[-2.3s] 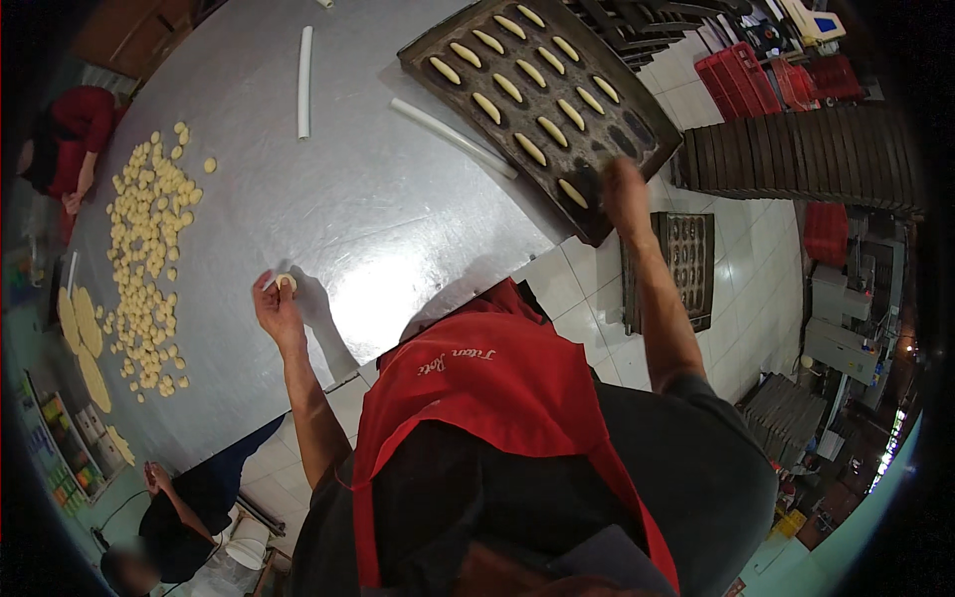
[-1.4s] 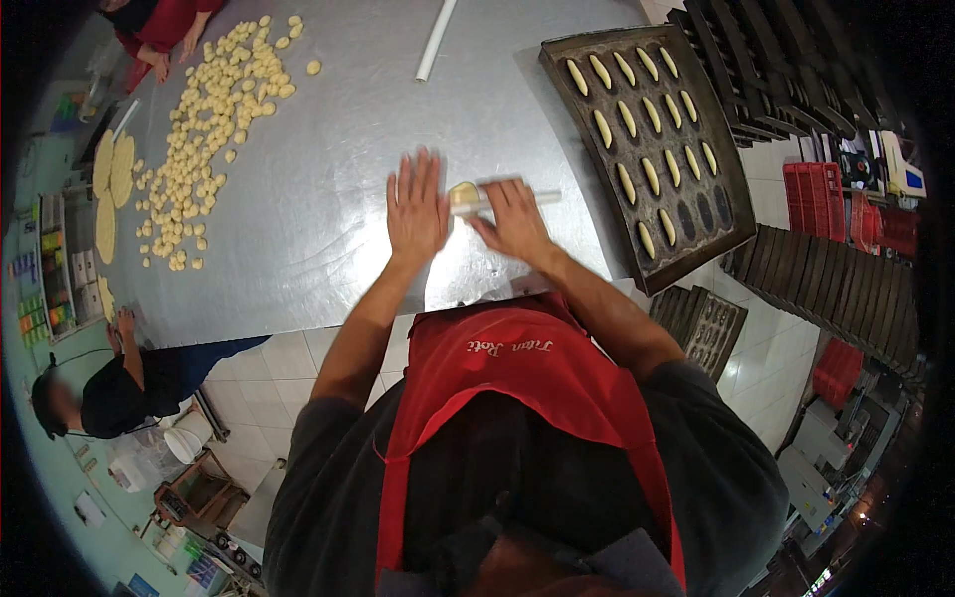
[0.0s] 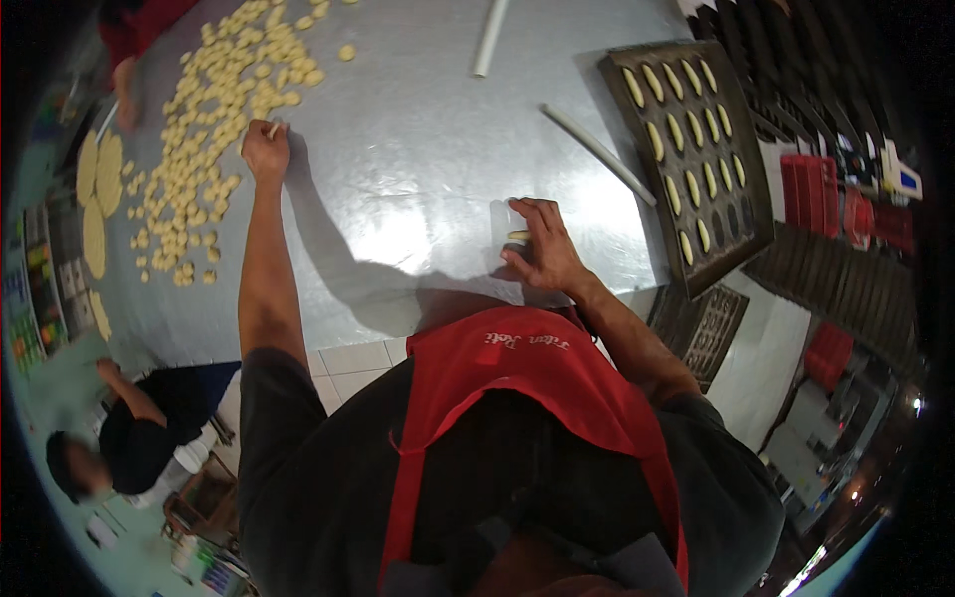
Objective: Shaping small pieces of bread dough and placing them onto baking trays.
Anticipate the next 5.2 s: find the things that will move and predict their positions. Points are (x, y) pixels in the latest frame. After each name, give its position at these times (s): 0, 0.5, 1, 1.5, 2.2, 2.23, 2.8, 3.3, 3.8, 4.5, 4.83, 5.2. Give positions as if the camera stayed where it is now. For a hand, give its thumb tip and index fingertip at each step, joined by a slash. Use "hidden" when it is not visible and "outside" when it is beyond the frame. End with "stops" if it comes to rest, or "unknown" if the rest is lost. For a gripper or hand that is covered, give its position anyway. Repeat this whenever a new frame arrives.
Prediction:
white rolling pin: (600, 154) (600, 154) (595, 150) (558, 217) (627, 150) (627, 150) (627, 150) (627, 150) (632, 149) (551, 226) (573, 168) (630, 173)
small dough piece: (518, 236) (754, 211) (719, 224) stops
small dough piece: (273, 131) (403, 216) (527, 211) (526, 207) (520, 228) (517, 231) (590, 204) (651, 183) (740, 211) stops
small dough piece: hidden hidden hidden hidden hidden hidden (293, 98) (386, 190) (477, 209) (515, 209) (516, 206) (520, 231)
left hand: (283, 122)/(270, 126) (409, 215)/(399, 200) (525, 228)/(529, 207) (506, 202)/(496, 161) (519, 267)/(527, 245) (514, 262)/(521, 241) (309, 103)/(295, 116) (392, 188)/(384, 182) (484, 213)/(479, 193) (507, 232)/(501, 189) (523, 240)/(516, 219) (513, 277)/(520, 244)
right hand: (510, 239)/(514, 213) (740, 229)/(753, 221) (588, 170)/(598, 144) (541, 224)/(542, 197) (539, 226)/(537, 222) (530, 223)/(527, 215) (490, 199)/(502, 161) (659, 204)/(668, 191) (635, 185)/(636, 159) (530, 234)/(539, 198) (559, 200)/(563, 177) (535, 244)/(531, 228)

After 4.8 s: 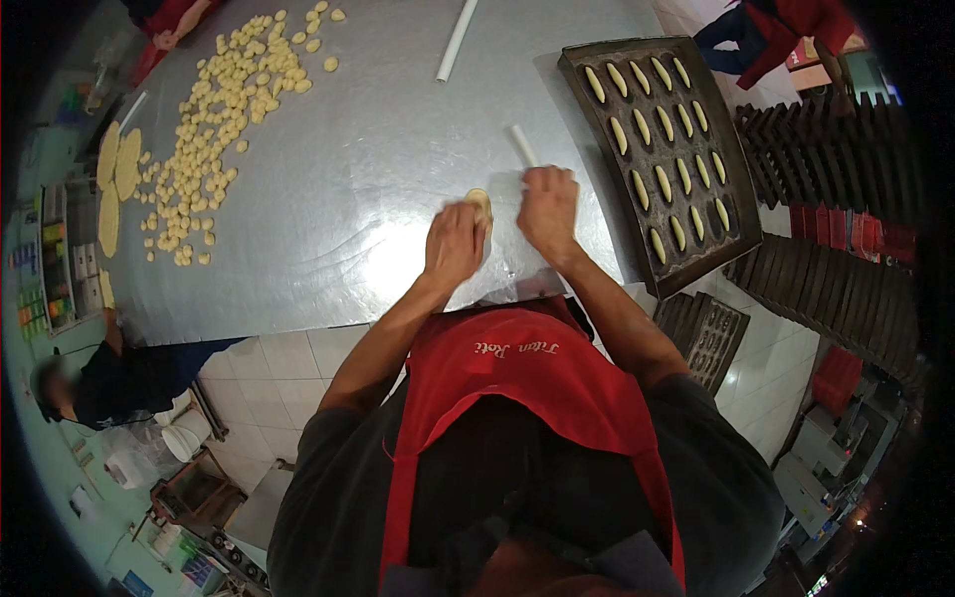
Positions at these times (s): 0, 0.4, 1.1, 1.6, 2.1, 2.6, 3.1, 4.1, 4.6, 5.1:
dark baking tray with shaped dough rolls: (662, 155) (662, 155) (662, 155) (662, 155) (662, 155) (662, 155) (662, 155) (662, 155) (674, 157) (687, 163)
white rolling pin: (533, 164) (595, 165) stops
small dough piece: (722, 213) (722, 213) (722, 213) (722, 213) (722, 213) (727, 189) (731, 217) stops
small dough piece: (479, 203) (479, 228) (591, 195) (677, 174) (721, 203) (714, 219) stops
left hand: (484, 235)/(479, 215) (474, 272)/(480, 239) (387, 243)/(381, 224) (387, 237)/(375, 222) (382, 226)/(353, 215) (380, 225)/(357, 214) (381, 211)/(360, 206) (578, 205)/(587, 164) (577, 185)/(566, 145) (564, 307)/(578, 289)
right hand: (524, 198)/(527, 176) (498, 240)/(494, 224) (445, 223)/(453, 180) (674, 190)/(682, 174) (712, 213)/(712, 208) (724, 201)/(725, 200) (726, 234)/(758, 231) (644, 267)/(652, 269) (644, 264)/(637, 262) (621, 409)/(611, 415)

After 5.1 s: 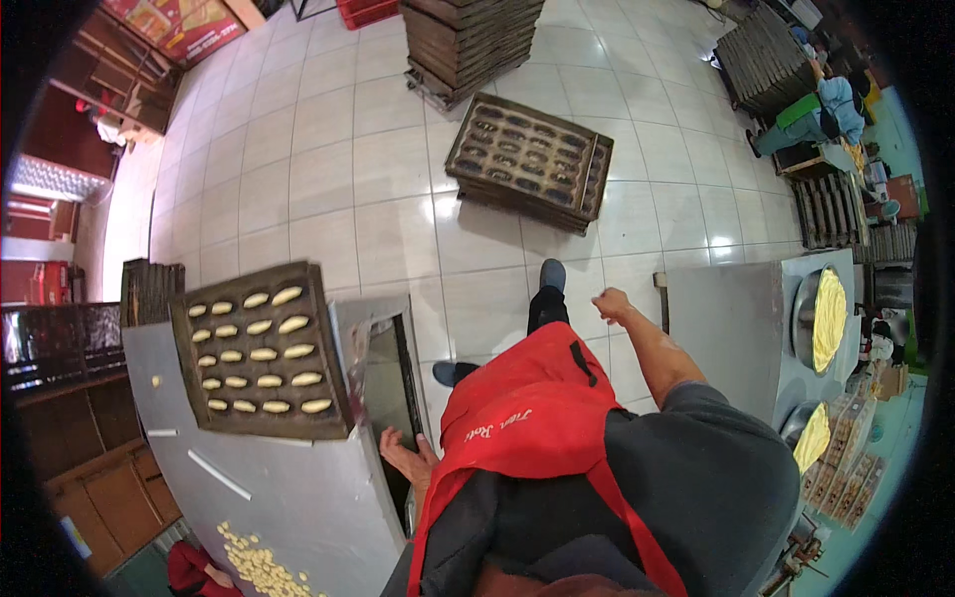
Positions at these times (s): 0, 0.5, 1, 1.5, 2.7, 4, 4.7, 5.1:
dark baking tray with shaped dough rolls: (257, 354) (257, 354) (257, 354) (257, 354) (257, 354) (257, 354) (256, 340) (419, 205)
dark baking tray with oval moulds: (525, 154) (525, 154) (518, 155) (508, 169) (586, 166) (562, 154) stops
stack of dark baking trays: (525, 179) (525, 179) (527, 180) (506, 197) (588, 190) (552, 174) stops
left hand: (416, 436)/(395, 429) (493, 294)/(483, 291) (510, 213)/(487, 224) (450, 219)/(458, 226) (539, 187)/(548, 192) (337, 351)/(336, 343) (384, 412)/(383, 399) (451, 295)/(446, 294)
right hand: (588, 300)/(596, 310) (597, 202)/(610, 211) (585, 224)/(589, 217) (555, 171)/(549, 184) (644, 234)/(631, 244) (478, 237)/(475, 231) (347, 309)/(346, 302) (489, 230)/(496, 233)

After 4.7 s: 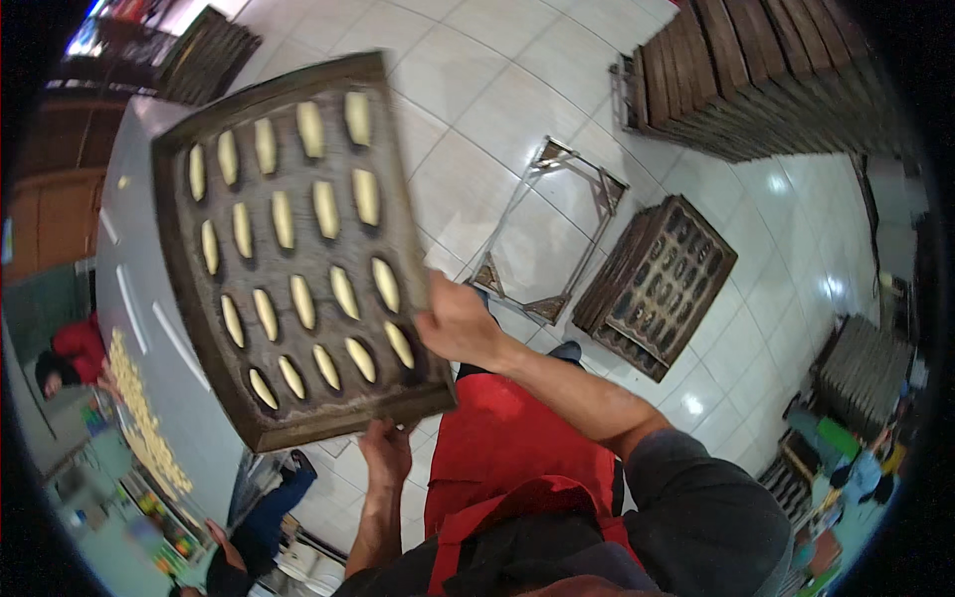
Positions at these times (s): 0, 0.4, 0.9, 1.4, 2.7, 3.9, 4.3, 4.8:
dark baking tray with shaped dough rolls: (295, 254) (548, 220) (555, 221) (533, 194) (502, 152) hidden hidden hidden
white rolling pin: (179, 346) (179, 346) (179, 346) (179, 346) (179, 346) (179, 346) (277, 338) (170, 292)
dark baking tray with oval moulds: (671, 284) (671, 284) (671, 284) (671, 284) (662, 309) (311, 230) stops
metal frame tray dolly: (548, 231) (548, 231) (548, 231) (515, 207) (497, 172) hidden hidden hidden
left hand: (382, 413)/(387, 396) (502, 317)/(496, 307) (524, 301)/(522, 301) (505, 271)/(500, 268) (537, 364)/(529, 355) (316, 487)/(310, 477) (265, 477)/(260, 470) (180, 415)/(187, 416)
right hand: (425, 305)/(426, 289) (579, 291)/(579, 296) (582, 270)/(586, 277) (558, 239)/(564, 244) (668, 386)/(667, 384) (341, 396)/(323, 376) (294, 361)/(282, 337) (153, 342)/(156, 317)

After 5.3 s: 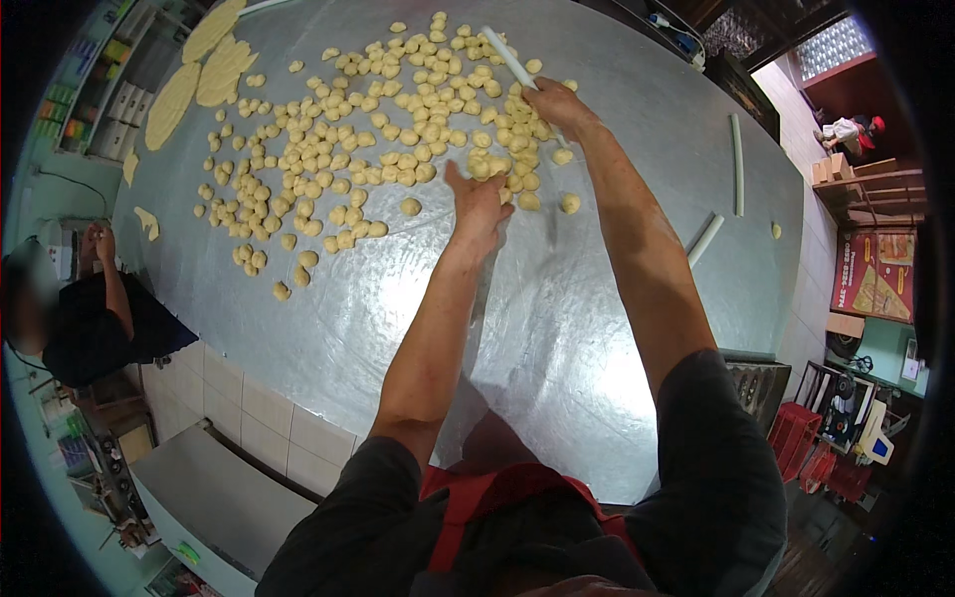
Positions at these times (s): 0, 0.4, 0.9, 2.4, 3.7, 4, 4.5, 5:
white rolling pin: (525, 82) (569, 143) (678, 409) (653, 432) (653, 432) (653, 432) (636, 449) (726, 326)
bunch of dough balls: (510, 152) (547, 200) (608, 362) stops
small dough piece: hidden hidden (535, 369) (601, 451) (745, 402) (723, 384) stops
small dough piece: hidden hidden hidden hidden (541, 421) (609, 422) (614, 427) (610, 435)
left hand: (503, 174)/(468, 162) (538, 209)/(521, 167) (534, 378)/(539, 361) (595, 460)/(608, 439) (551, 431)/(550, 417) (607, 433)/(618, 417) (619, 404)/(639, 376) (590, 460)/(609, 435)
right hand: (522, 93)/(531, 101) (572, 154)/(554, 159) (662, 413)/(664, 411) (614, 453)/(619, 439) (730, 420)/(742, 419) (680, 406)/(693, 394) (625, 438)/(641, 423) (614, 458)/(622, 440)

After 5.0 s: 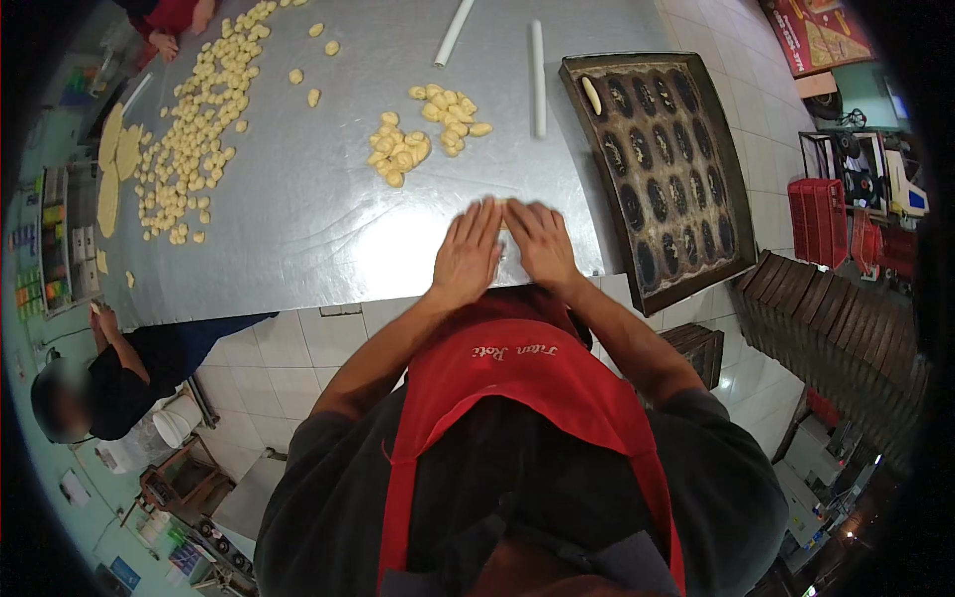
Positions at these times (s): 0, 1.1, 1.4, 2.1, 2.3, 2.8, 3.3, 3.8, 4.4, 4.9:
white rolling pin: (537, 79) (537, 79) (537, 79) (537, 79) (499, 57) (494, 190) (501, 129) stops
small dough piece: (503, 209) (550, 144) (614, 88) stops
small dough piece: hidden (409, 228) (428, 232) (495, 205) (494, 202) (490, 195) hidden hidden (539, 171) (641, 90)
small dough piece: hidden hidden hidden hidden hidden hidden hidden hidden (348, 216) (388, 214)
left hand: (499, 246)/(497, 208) (412, 230)/(408, 217) (431, 231)/(425, 222) (498, 214)/(498, 184) (491, 218)/(503, 196) (468, 173)/(453, 133) (497, 235)/(488, 197) (391, 210)/(381, 196) (341, 217)/(334, 209) (382, 231)/(358, 224)
right hand: (516, 228)/(505, 200) (570, 160)/(578, 148) (615, 94)/(627, 84) (486, 83)/(505, 65) (511, 92)/(514, 77) (508, 194)/(509, 164) (510, 226)/(501, 194) (458, 231)/(464, 182) (552, 175)/(551, 168) (618, 128)/(625, 109)

